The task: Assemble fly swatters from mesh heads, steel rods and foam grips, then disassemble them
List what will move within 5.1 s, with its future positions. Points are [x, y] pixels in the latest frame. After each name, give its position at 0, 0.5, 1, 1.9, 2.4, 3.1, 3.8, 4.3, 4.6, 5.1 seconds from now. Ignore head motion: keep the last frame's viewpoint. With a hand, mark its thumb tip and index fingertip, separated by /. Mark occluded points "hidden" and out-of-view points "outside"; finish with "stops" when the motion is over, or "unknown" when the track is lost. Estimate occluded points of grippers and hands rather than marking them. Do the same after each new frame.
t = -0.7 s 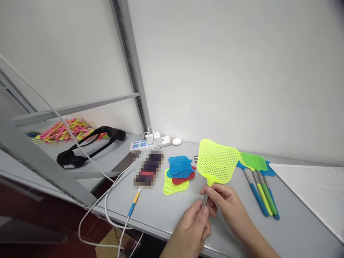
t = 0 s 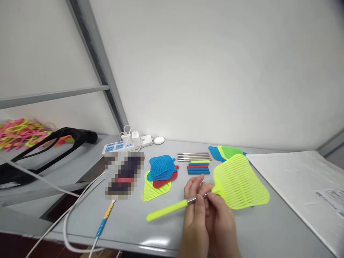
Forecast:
yellow fly swatter with telescopic steel rod: [210, 193] [200, 177] [204, 175] [170, 191] [233, 202] [208, 194] [238, 206] [216, 211] [208, 199] [204, 203]
left hand: [193, 191]/[202, 182] [169, 175]/[185, 177] [164, 176]/[176, 180] [164, 185]/[176, 200] [167, 186]/[180, 203] [132, 184]/[129, 196] [120, 181]/[124, 189] [135, 183]/[143, 191] [110, 189]/[114, 193] [88, 197]/[97, 198]
right hand: [210, 190]/[206, 202] [207, 176]/[199, 184] [233, 178]/[226, 185] [252, 195]/[238, 212] [322, 211]/[303, 223] [258, 198]/[253, 211] [315, 212]/[322, 218] [254, 215]/[249, 224] [269, 203]/[264, 209] [305, 213]/[295, 213]

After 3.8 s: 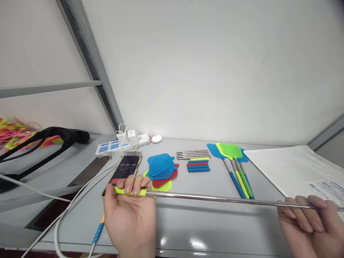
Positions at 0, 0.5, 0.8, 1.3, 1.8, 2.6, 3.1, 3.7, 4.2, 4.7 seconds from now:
yellow fly swatter with telescopic steel rod: [253, 202] [227, 209] [217, 196] [214, 201] [226, 200] [254, 186] [233, 162] [231, 160] [232, 161] [220, 168]
left hand: [117, 182]/[122, 190] [133, 183]/[142, 191] [106, 191]/[110, 194] [81, 201]/[91, 201] [157, 192]/[172, 199] [214, 213]/[212, 229] [222, 224]/[227, 222] [205, 199]/[209, 199] [205, 199]/[210, 197] [205, 196]/[208, 193]
right hand: [315, 202]/[322, 208] [259, 209]/[254, 219] [272, 196]/[268, 203] [306, 204]/[297, 205] [263, 204]/[241, 193] [250, 187]/[235, 187] [236, 184]/[239, 172] [239, 166]/[236, 162] [236, 168]/[233, 166] [216, 158]/[212, 157]

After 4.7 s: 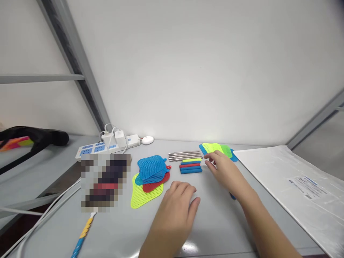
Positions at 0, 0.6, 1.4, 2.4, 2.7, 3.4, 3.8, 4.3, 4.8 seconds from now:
blue foam grip: [191, 171] [192, 178] [163, 218] [175, 212] [174, 212] [176, 212] [177, 209] [175, 209] [166, 213]
telescopic steel rod: hidden [186, 154] [205, 128] [193, 174] [183, 182] [183, 193] [183, 192] [181, 189] [169, 188]
left hand: [198, 199]/[201, 195] [199, 192]/[196, 180] [173, 213]/[171, 214] [181, 207]/[184, 212] [178, 207]/[185, 208] [182, 212]/[189, 203] [179, 209]/[187, 208] [179, 207]/[186, 193] [175, 201]/[181, 195]
right hand: [208, 159]/[204, 158] [182, 152]/[181, 155] [198, 135]/[201, 131] [180, 173]/[181, 179] [171, 185]/[167, 194] [177, 166]/[174, 189] [175, 166]/[175, 187] [168, 170]/[170, 188] [147, 177]/[151, 188]

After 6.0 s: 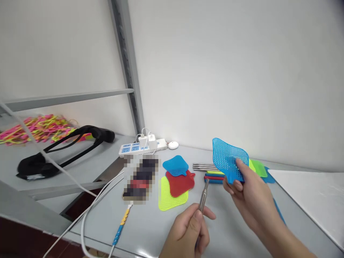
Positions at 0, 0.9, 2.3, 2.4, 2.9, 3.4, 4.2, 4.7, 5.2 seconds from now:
blue foam grip: [197, 237] [195, 210] [205, 208] [207, 212] [213, 211] [220, 210] [219, 206] [185, 212] [182, 208]
telescopic steel rod: [202, 204] [222, 210] [230, 210] [233, 213] [246, 219] [245, 211] [258, 210] [229, 222] [225, 223]
blue mesh swatter head: [230, 158] [296, 200] [323, 215] [324, 215] [327, 213] [322, 210] [338, 216] [325, 244] [329, 255]
left hand: [201, 207]/[211, 218] [218, 220]/[223, 203] [221, 216]/[230, 200] [226, 223]/[234, 204] [236, 225]/[247, 214] [236, 216]/[245, 203] unknown
right hand: [238, 155]/[242, 175] [282, 199]/[281, 210] [297, 214]/[297, 223] [298, 216]/[299, 227] [292, 217]/[302, 235] [281, 211]/[287, 228] [301, 208]/[287, 210] [287, 226]/[262, 232] [269, 230]/[244, 228]

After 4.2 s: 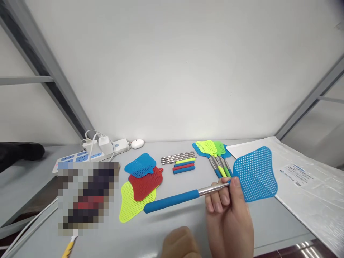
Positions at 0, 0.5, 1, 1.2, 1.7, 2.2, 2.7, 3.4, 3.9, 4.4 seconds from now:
blue foam grip: [172, 201] [121, 231] [117, 228] [126, 219] [62, 228] [124, 212] [91, 218] [124, 213] [57, 223] [127, 212]
telescopic steel rod: [206, 191] [175, 218] [169, 222] [177, 213] [160, 203] [201, 197] [194, 197] [225, 202] [226, 208] [258, 209]
blue mesh swatter head: [255, 174] [245, 201] [244, 211] [235, 211] [248, 183] [307, 186] [304, 186] [329, 194] [340, 190] outside
right hand: [233, 177]/[226, 182] [220, 199]/[205, 212] [205, 211]/[189, 217] [191, 202]/[188, 211] [224, 181]/[219, 185] [217, 189]/[206, 190] [239, 187]/[228, 192] [214, 193]/[203, 202] [280, 184]/[280, 204] [236, 186]/[223, 211]

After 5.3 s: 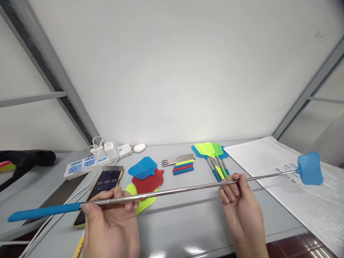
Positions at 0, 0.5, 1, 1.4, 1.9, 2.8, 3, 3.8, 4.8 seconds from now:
blue foam grip: [46, 212] [65, 216] [72, 213] [148, 211] [140, 206] [125, 196] [129, 202] [118, 202] [98, 215]
telescopic steel rod: [191, 188] [177, 194] [187, 189] [245, 185] [210, 168] [219, 164] [199, 157] [235, 168] [194, 162]
blue mesh swatter head: [310, 169] [274, 172] [282, 169] outside [268, 114] [337, 131] [259, 124] hidden [266, 122]
left hand: [89, 201]/[110, 199] [102, 203]/[110, 197] [133, 193]/[135, 191] [158, 196]/[161, 196] unknown
right hand: [243, 174]/[234, 179] [228, 177]/[226, 182] [221, 175]/[216, 178] [235, 179]/[229, 187] [205, 160]/[194, 172] [200, 156]/[195, 171] [194, 150]/[189, 163] [207, 157]/[190, 171] [194, 162]/[186, 158]

